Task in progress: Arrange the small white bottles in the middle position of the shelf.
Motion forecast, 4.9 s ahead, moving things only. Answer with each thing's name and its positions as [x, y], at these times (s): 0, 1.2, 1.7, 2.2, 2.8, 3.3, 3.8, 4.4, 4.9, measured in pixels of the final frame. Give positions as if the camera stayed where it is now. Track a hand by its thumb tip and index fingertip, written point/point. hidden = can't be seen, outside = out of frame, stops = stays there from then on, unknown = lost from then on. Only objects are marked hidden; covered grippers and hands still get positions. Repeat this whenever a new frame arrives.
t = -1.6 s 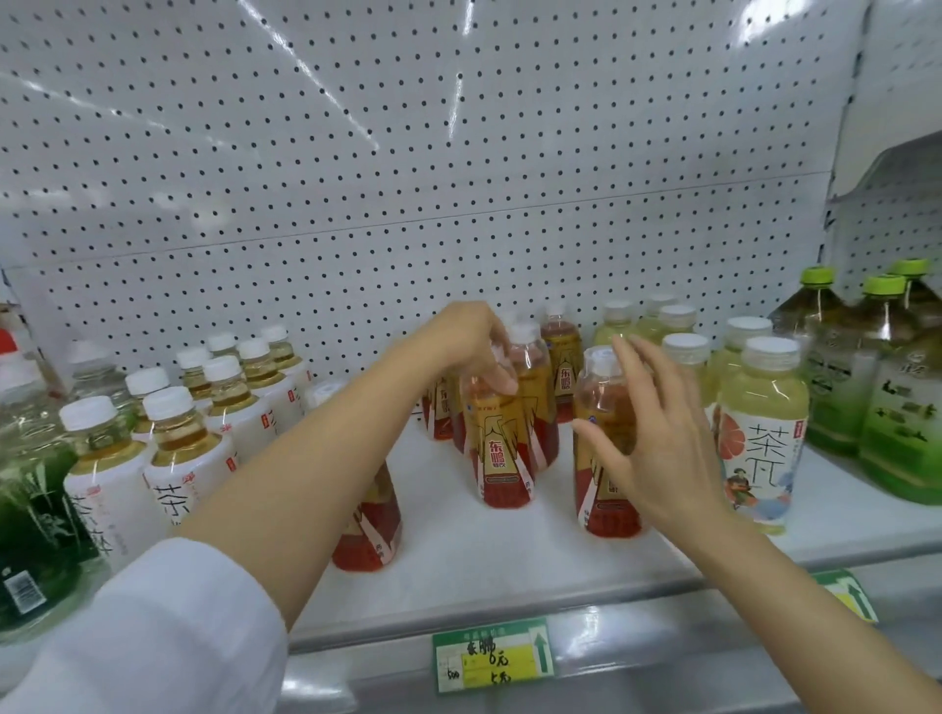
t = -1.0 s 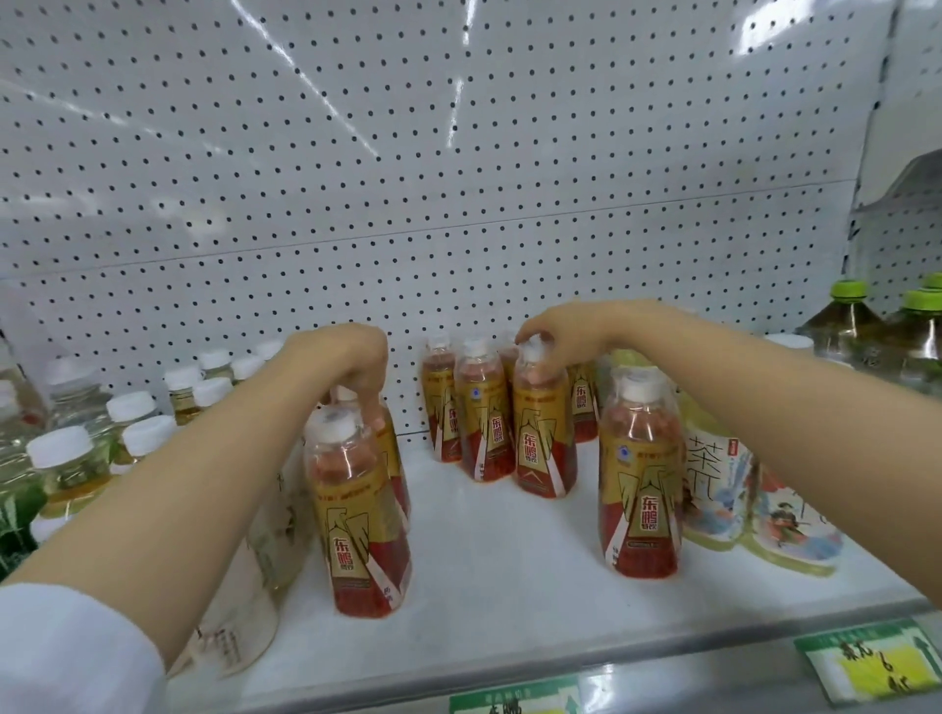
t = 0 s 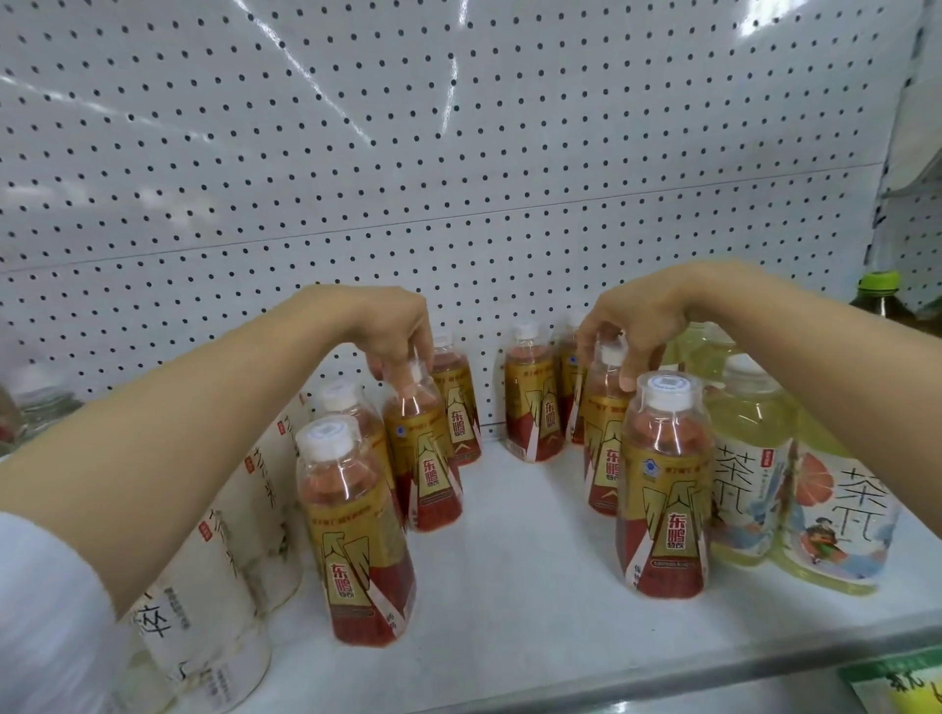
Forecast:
small brown and yellow bottle: [358, 537] [358, 537] [358, 537] [358, 537] [358, 537] [355, 533] [378, 515] [437, 509] [439, 521]
small brown and yellow bottle: [665, 489] [665, 489] [665, 489] [665, 489] [665, 489] [623, 506] [517, 473] [499, 409] [499, 409]
small brown and yellow bottle: [608, 434] [619, 433] [619, 433] [619, 433] [619, 433] [619, 433] [619, 433] [619, 433] [631, 459]
small brown and yellow bottle: [422, 449] [403, 445] [403, 445] [396, 461] [440, 471] [431, 398] stops
small brown and yellow bottle: [455, 400] [465, 418] [448, 429] [435, 369] stops
small brown and yellow bottle: [531, 397] [527, 389] [509, 420] [503, 431] [496, 374] stops
left hand: [413, 397]/[429, 372] [465, 369]/[446, 361] [438, 384]/[443, 370] [392, 404]/[370, 385] [430, 402]/[431, 364] [368, 484]/[267, 427] [420, 565]/[333, 514] [478, 549]/[398, 498] [483, 550]/[402, 503]
right hand: [629, 387]/[594, 367] [531, 355]/[508, 318] [501, 373]/[497, 345] [491, 374]/[484, 330] [622, 375]/[608, 350] [591, 479]/[613, 374] [475, 474]/[533, 383] [534, 388]/[573, 332] [575, 379]/[606, 314]

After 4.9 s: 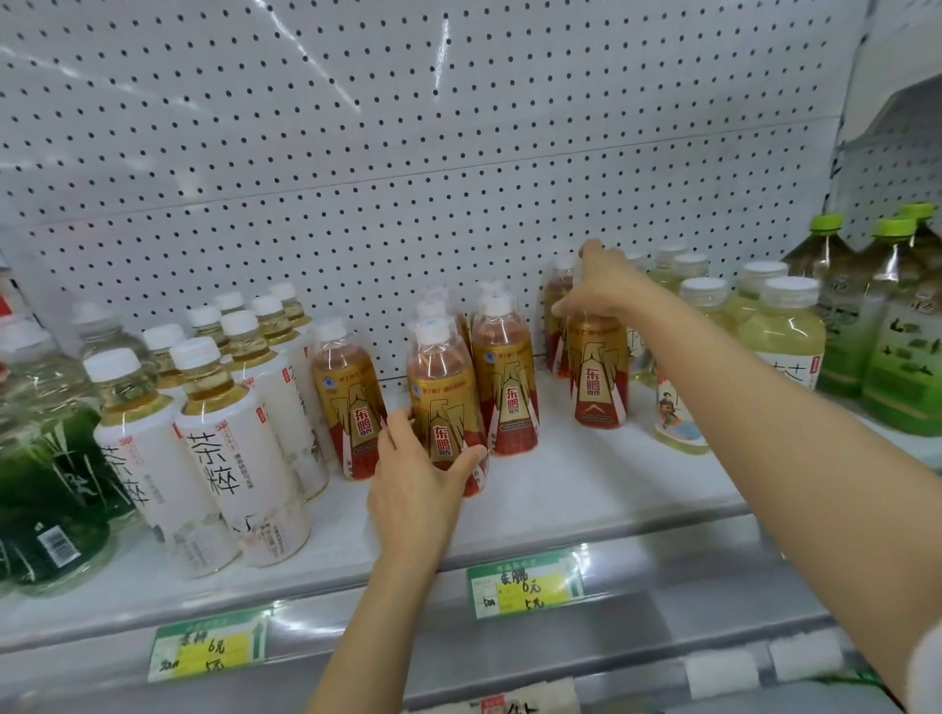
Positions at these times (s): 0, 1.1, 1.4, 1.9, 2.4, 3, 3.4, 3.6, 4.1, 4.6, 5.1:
small brown and yellow bottle: [446, 405] [455, 341] stops
small brown and yellow bottle: [349, 400] [356, 390] [356, 425] [452, 442] [460, 422] [456, 440] [460, 441] [452, 441] [456, 441] [453, 429] [453, 432]
small brown and yellow bottle: [599, 356] [522, 419] [532, 414] [530, 374] stops
small brown and yellow bottle: [559, 321] [559, 321] [559, 321] [559, 321] [567, 334] [581, 294] [572, 399] [538, 436] [535, 426] stops
left hand: [481, 442]/[413, 408] [401, 406]/[340, 408] [402, 444]/[329, 440] [497, 492]/[414, 435] [501, 498]/[440, 428] [490, 520]/[449, 443] [486, 517]/[453, 453] [483, 513]/[448, 459] [470, 516]/[445, 447] [475, 502]/[443, 429] [494, 488]/[456, 409]
right hand: [558, 308]/[586, 253] [497, 416]/[527, 357] [511, 419]/[534, 345] [549, 364]/[555, 328] [552, 289]/[565, 246] [565, 245]/[595, 179] [545, 356]/[569, 256] [498, 388]/[527, 292] [521, 490]/[543, 411] [505, 479]/[555, 382] [500, 466]/[529, 378]

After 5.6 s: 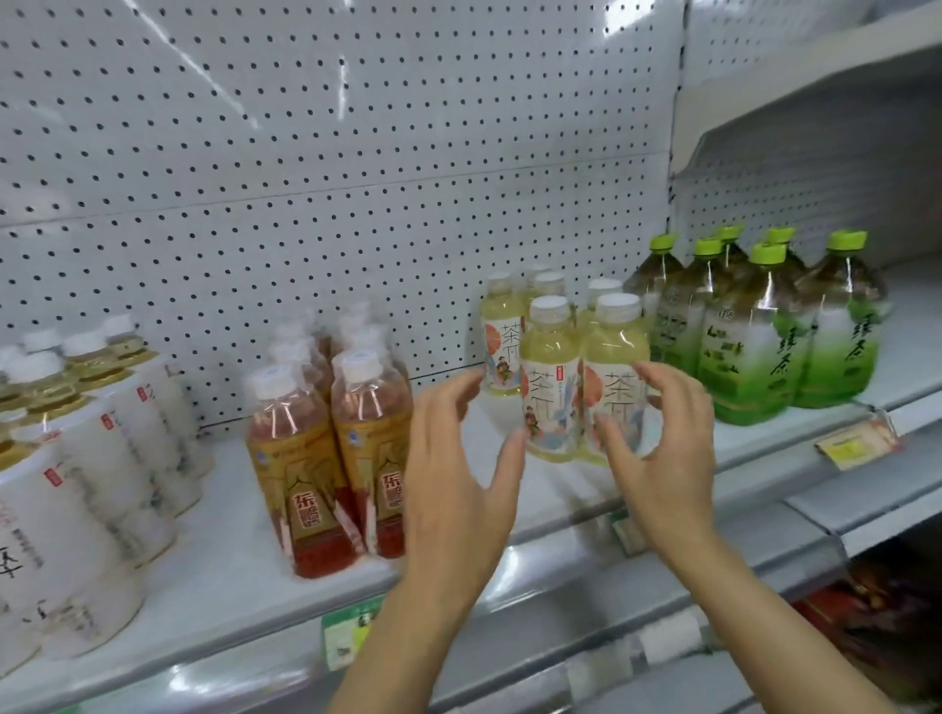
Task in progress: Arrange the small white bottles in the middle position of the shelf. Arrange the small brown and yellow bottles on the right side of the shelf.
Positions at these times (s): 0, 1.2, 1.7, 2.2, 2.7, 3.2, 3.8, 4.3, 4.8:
pale yellow grapefruit tea bottle: [615, 375] [604, 386] [593, 391] [544, 399] [548, 401] [577, 402] stops
pale yellow grapefruit tea bottle: [552, 378] [526, 351] [632, 307] [632, 307] [632, 307] [632, 307] [524, 308] [530, 318] [524, 331]
pale yellow grapefruit tea bottle: [599, 305] [599, 305] [599, 305] [603, 356] [623, 378] [635, 388] stops
pale yellow grapefruit tea bottle: [546, 290] [546, 290] [546, 290] [546, 290] [546, 290] [546, 290] [550, 313] [572, 323] [577, 329]
left hand: [518, 423]/[480, 367] [531, 356]/[480, 347] [598, 329]/[542, 320] [575, 365]/[509, 354] [592, 366]/[510, 338] [593, 404]/[540, 338] [513, 274]/[483, 269] [534, 294]/[536, 291] [508, 253]/[485, 248]
right hand: [598, 408]/[633, 364] [611, 435]/[621, 366] [615, 435]/[604, 373] [600, 372]/[613, 328] [625, 398]/[610, 354] [645, 409]/[612, 358] [561, 274]/[560, 261] [577, 294]/[562, 289] [560, 250]/[557, 246]

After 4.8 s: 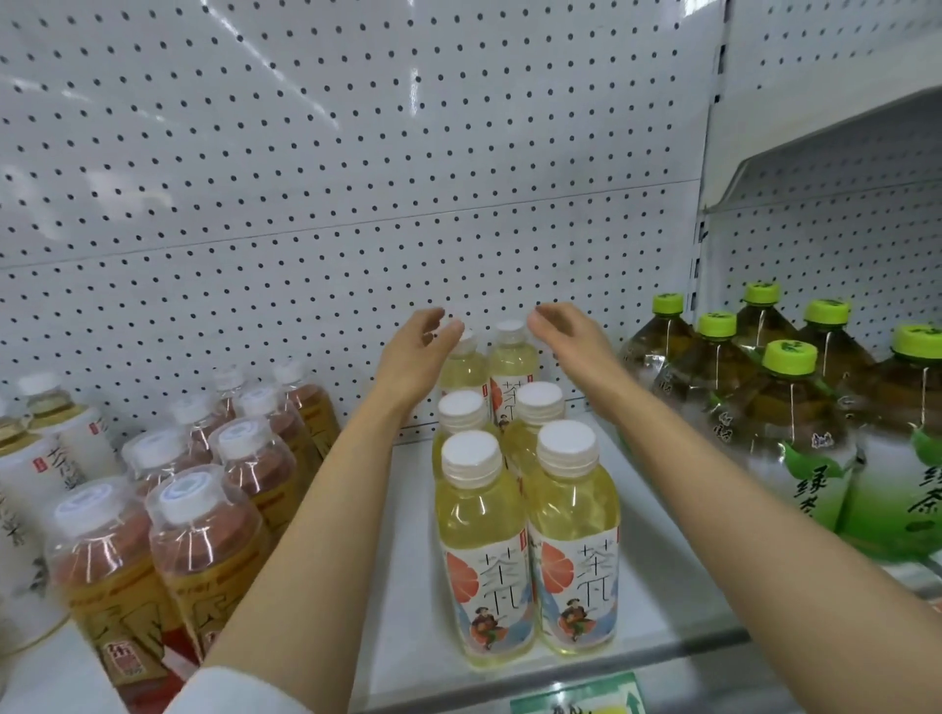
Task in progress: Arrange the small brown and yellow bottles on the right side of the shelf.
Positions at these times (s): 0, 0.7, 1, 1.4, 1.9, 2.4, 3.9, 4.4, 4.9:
pale yellow grapefruit tea bottle: [573, 539] [573, 539] [573, 539] [576, 544] [581, 566] [597, 542] stops
pale yellow grapefruit tea bottle: [462, 365] [453, 378] [443, 385] [442, 401] [444, 387] stops
pale yellow grapefruit tea bottle: [511, 368] [508, 386] [505, 396] [508, 397] [509, 377] stops
left hand: [459, 320]/[443, 306] [472, 357]/[471, 356] [456, 367]/[454, 340] [418, 397]/[466, 387] [539, 588]/[462, 453] [843, 510]/[745, 400] [846, 480]/[685, 374] unknown
right hand: [526, 316]/[534, 304] [514, 364]/[504, 361] [530, 375]/[517, 406] [573, 373]/[515, 411] [584, 527]/[584, 467] [919, 469]/outside [904, 345]/[811, 368] unknown

